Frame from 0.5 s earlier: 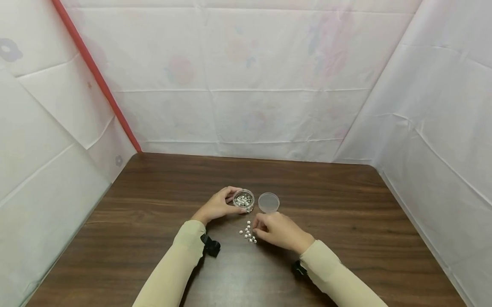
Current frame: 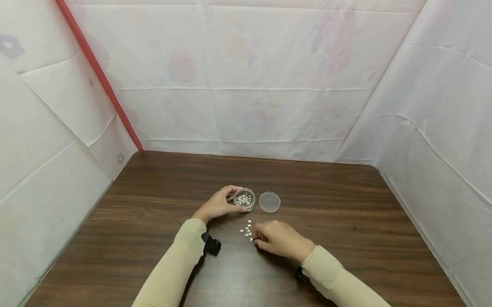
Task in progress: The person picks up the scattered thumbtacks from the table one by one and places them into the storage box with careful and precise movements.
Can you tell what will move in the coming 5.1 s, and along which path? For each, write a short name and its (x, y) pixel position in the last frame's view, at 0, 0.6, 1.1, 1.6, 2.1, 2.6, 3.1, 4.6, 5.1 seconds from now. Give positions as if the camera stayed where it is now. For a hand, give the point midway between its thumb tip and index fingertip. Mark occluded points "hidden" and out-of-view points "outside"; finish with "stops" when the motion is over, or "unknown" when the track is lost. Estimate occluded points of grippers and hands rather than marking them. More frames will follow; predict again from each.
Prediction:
silver thumbtack: (255, 240) (254, 241) (255, 240) (257, 230) (257, 216) (250, 200) hidden hidden hidden
right hand: (249, 242) (249, 242) (250, 241) (252, 231) (251, 216) (245, 201) (242, 199) (247, 227) (248, 238)

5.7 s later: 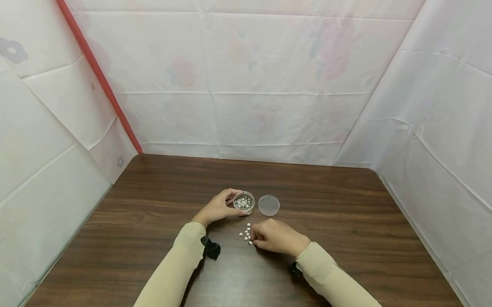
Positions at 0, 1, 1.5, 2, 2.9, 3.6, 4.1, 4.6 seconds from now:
silver thumbtack: (253, 240) (254, 239) (254, 235) (253, 225) (251, 207) (248, 201) hidden hidden

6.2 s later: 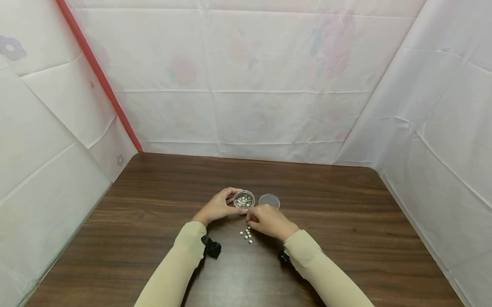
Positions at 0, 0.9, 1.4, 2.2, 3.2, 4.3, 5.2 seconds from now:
silver thumbtack: (248, 223) (249, 221) (252, 211) (250, 203) (246, 198) hidden hidden
right hand: (242, 224) (243, 222) (245, 212) (244, 204) (239, 200) (242, 226) (243, 229)

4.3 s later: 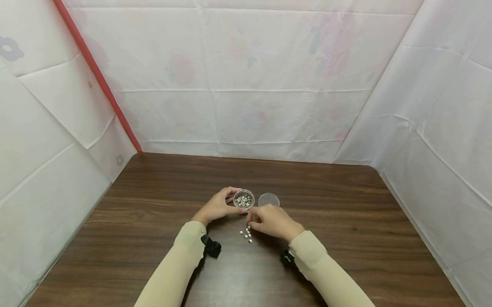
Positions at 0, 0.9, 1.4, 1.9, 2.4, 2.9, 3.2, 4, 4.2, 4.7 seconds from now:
silver thumbtack: (248, 227) (248, 226) (249, 226) (249, 224) (250, 219) (250, 208) (249, 204) (248, 199) hidden hidden
right hand: (242, 225) (243, 228) (244, 227) (243, 225) (243, 219) (244, 209) (244, 205) (242, 200) (243, 200) (243, 210)

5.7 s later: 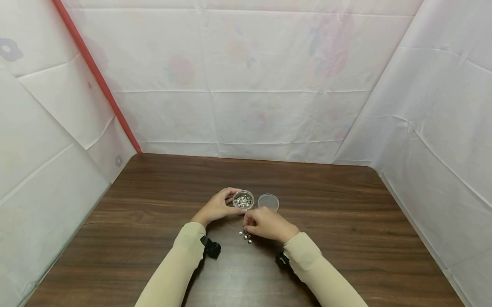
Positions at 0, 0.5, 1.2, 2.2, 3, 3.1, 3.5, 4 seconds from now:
silver thumbtack: (245, 229) (245, 229) (245, 228) (248, 210) (244, 201) (243, 201) (241, 198) hidden
right hand: (238, 229) (239, 230) (240, 229) (242, 211) (238, 202) (237, 201) (235, 199) (237, 204)

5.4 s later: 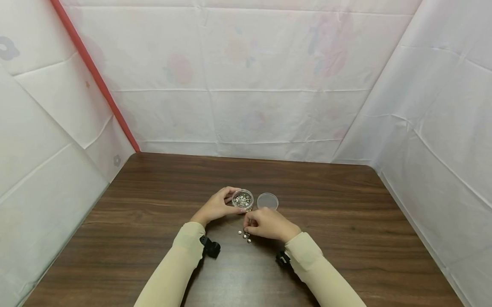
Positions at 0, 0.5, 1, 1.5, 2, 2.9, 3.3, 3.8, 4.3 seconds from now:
silver thumbtack: (247, 232) (247, 232) (247, 231) (246, 224) (246, 214) (245, 202) hidden hidden hidden
right hand: (239, 231) (239, 234) (239, 233) (239, 226) (239, 214) (239, 203) (239, 202) (240, 210) (242, 223)

